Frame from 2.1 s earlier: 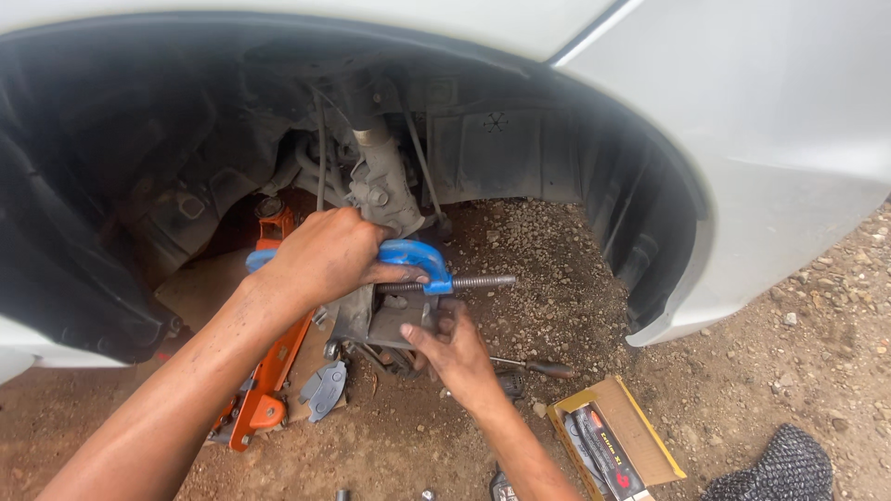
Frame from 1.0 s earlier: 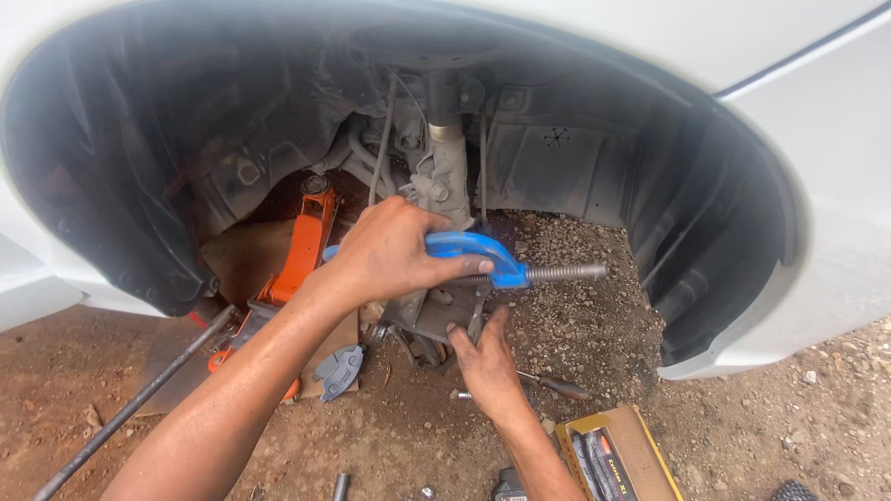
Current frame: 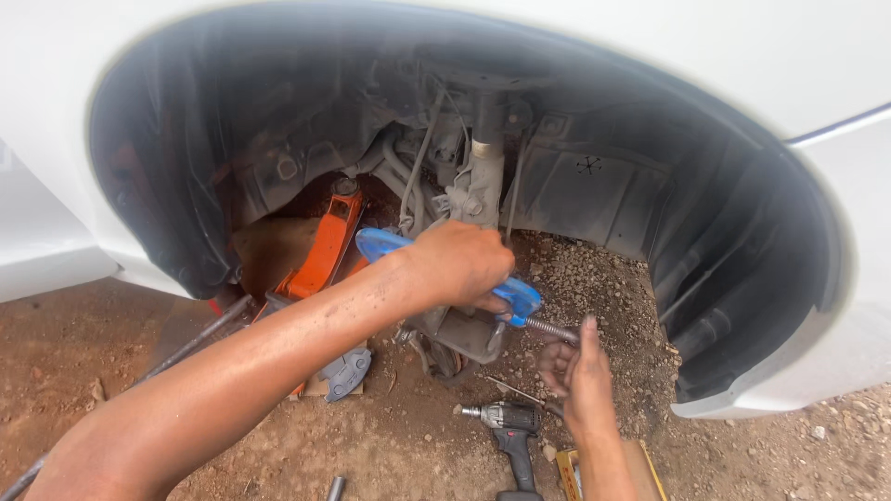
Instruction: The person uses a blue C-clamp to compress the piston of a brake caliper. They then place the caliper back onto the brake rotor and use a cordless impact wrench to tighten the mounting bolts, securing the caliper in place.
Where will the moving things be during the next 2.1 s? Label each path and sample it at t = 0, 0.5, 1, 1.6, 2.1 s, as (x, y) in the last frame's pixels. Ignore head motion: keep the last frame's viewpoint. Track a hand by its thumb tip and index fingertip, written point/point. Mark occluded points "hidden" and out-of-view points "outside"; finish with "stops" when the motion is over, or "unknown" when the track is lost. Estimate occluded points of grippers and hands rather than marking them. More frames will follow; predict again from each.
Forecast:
blue C-clamp: (445, 271) (450, 261) (467, 251) (512, 241) (443, 274)
grey brake caliper: (459, 330) (461, 322) (467, 317) (470, 313) (477, 347)
left hand: (502, 316)/(486, 282) (504, 314)/(483, 279) (511, 306)/(478, 269) (532, 289)/(473, 253) (539, 334)/(509, 302)
right hand: (586, 325)/(541, 349) (571, 334)/(560, 340) (571, 345)/(576, 314) (518, 329)/(493, 324) (493, 337)/(485, 352)

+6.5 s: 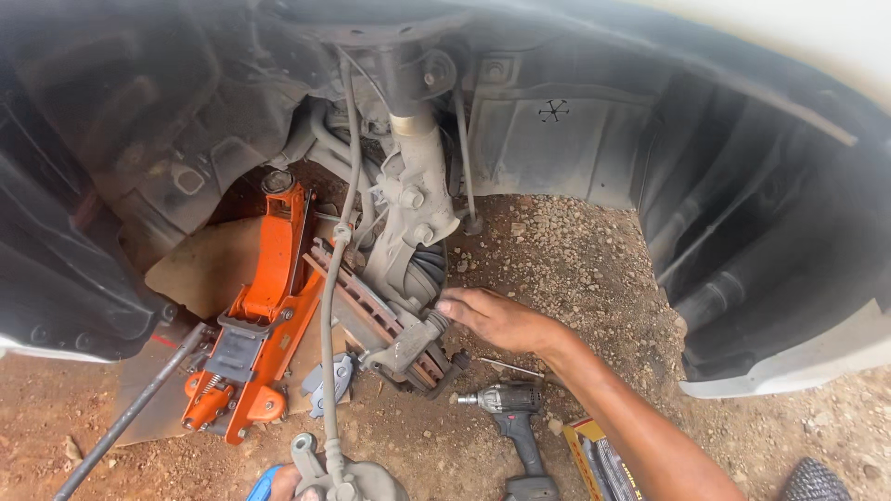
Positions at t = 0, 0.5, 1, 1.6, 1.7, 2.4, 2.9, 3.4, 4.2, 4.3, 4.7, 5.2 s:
grey brake caliper: hidden (340, 483) (338, 482) (296, 472) (290, 463) (300, 369) (371, 229) (377, 228) (396, 231) stops
right hand: (442, 314)/(430, 322) (443, 313)/(461, 334) (428, 310)/(472, 340) (452, 317)/(449, 331) (456, 323)/(451, 317) (311, 459)/(366, 354) (392, 243)/(427, 219) (467, 258)/(462, 290) (445, 314)/(425, 307) (454, 307)/(443, 297) (455, 318)/(435, 311) (446, 314)/(428, 325)

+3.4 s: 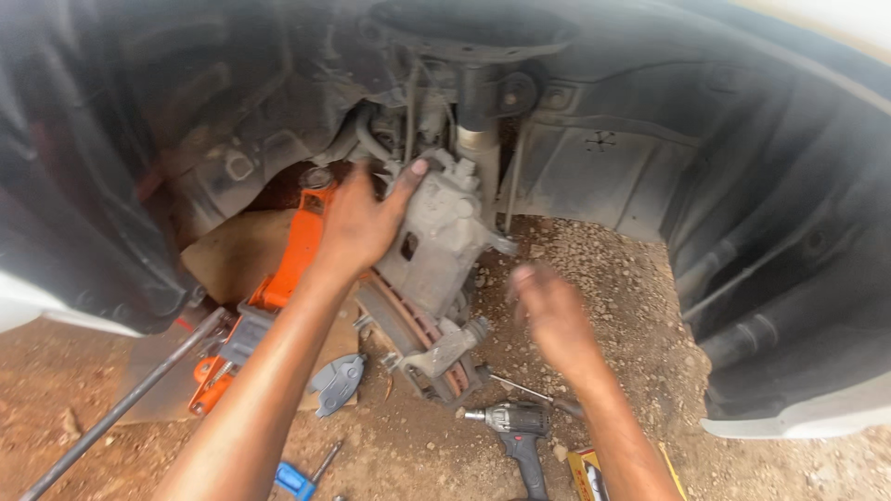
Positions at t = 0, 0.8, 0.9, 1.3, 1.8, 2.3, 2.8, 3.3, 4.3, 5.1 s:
left hand: (426, 170)/(389, 180) (494, 351)/(487, 324) (503, 342)/(491, 317) (496, 347)/(480, 325) (490, 350)/(476, 334) (489, 352)/(475, 346) (485, 356)/(477, 324) (493, 357)/(489, 299) (492, 356)/(500, 291) (479, 356)/(494, 321)
right hand: (522, 274)/(508, 304) (490, 325)/(466, 316) (496, 320)/(479, 309) (500, 330)/(477, 321) (494, 326)/(471, 334) (488, 321)/(468, 334) (488, 328)/(477, 339) (492, 328)/(460, 309) (479, 326)/(464, 330) (500, 314)/(471, 303)

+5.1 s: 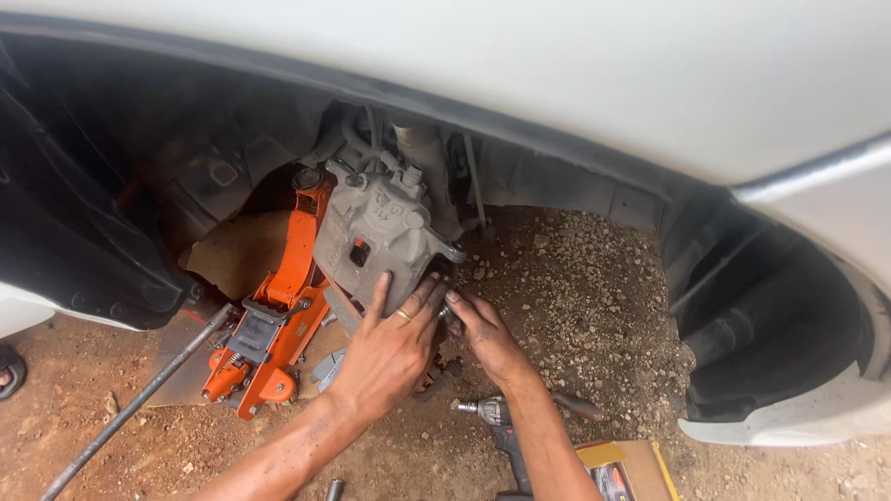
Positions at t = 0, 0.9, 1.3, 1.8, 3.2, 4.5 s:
metal caliper slide pin: (445, 310) (441, 313) (444, 310) (444, 306) outside (712, 473)
small black spray can: (613, 483) (613, 483) (613, 483) (613, 483) (609, 500) outside
left hand: (428, 345)/(444, 310) (408, 299)/(379, 241) (404, 301)/(358, 205) (405, 306)/(363, 209) (449, 418)/(446, 375) outside
right hand: (451, 303)/(430, 293) (448, 315)/(437, 317) (451, 310)/(436, 304) (458, 300)/(444, 294) outside (699, 487)/(673, 467)

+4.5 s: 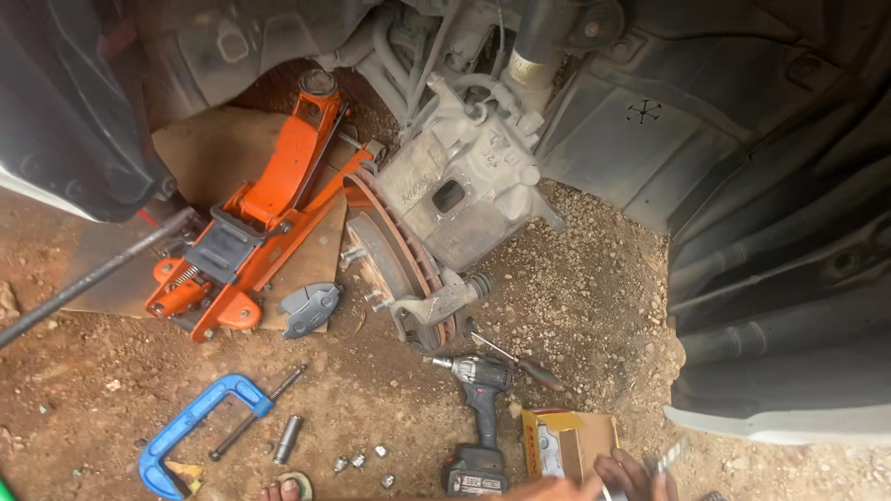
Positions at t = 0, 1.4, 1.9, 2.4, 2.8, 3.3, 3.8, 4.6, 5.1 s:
metal caliper slide pin: (670, 456) (620, 344) (618, 344) (661, 354) (634, 423) (552, 437) (545, 429) (533, 425) (531, 422)
small black spray can: (608, 491) (531, 433) (541, 436) (550, 438) (478, 400) (486, 408) (487, 413) (482, 406) (479, 404)
left hand: outside/(581, 498) (493, 463)/(515, 440) (504, 387)/(481, 382) (526, 433)/(517, 424) (486, 438)/(483, 398) (470, 426)/(455, 422) (461, 416)/(447, 426) (457, 417)/(443, 421) (457, 420)/(441, 419)
right hand: (657, 466)/(636, 447) (614, 366)/(588, 389) (616, 375)/(592, 360) (651, 381)/(627, 367) (635, 428)/(599, 422) (563, 469)/(561, 440) (558, 457)/(553, 434) (546, 453)/(537, 432) (543, 452)/(535, 425)

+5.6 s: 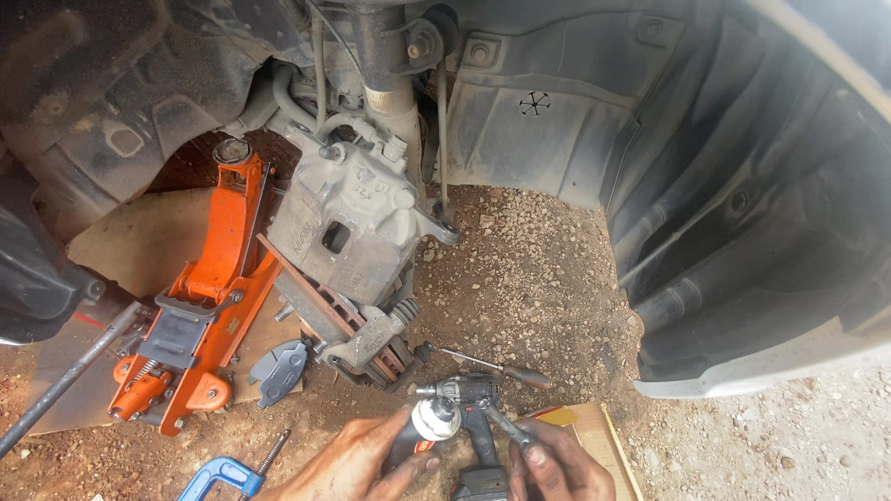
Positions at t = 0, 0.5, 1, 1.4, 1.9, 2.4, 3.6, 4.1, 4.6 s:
metal caliper slide pin: (510, 426) (507, 422) (479, 451) (500, 433) (493, 441) (484, 446) (437, 310) (427, 293) (426, 296)
small black spray can: (423, 430) (415, 431) (410, 458) (417, 429) (424, 450) (423, 447) (393, 431) (366, 417) (337, 395)
left hand: (430, 464)/(434, 436) (404, 439)/(416, 435) (407, 424)/(374, 463) (440, 468)/(442, 414) (440, 480)/(429, 462) (435, 473)/(432, 454) (429, 458)/(401, 430) (394, 442)/(368, 404) (379, 414)/(343, 376)
right hand: (532, 456)/(514, 434) (531, 454)/(513, 432) (503, 480)/(489, 460) (521, 466)/(508, 445) (516, 470)/(499, 453) (512, 475)/(491, 460) (455, 322)/(444, 314) (431, 285)/(433, 290) (419, 298)/(420, 306)

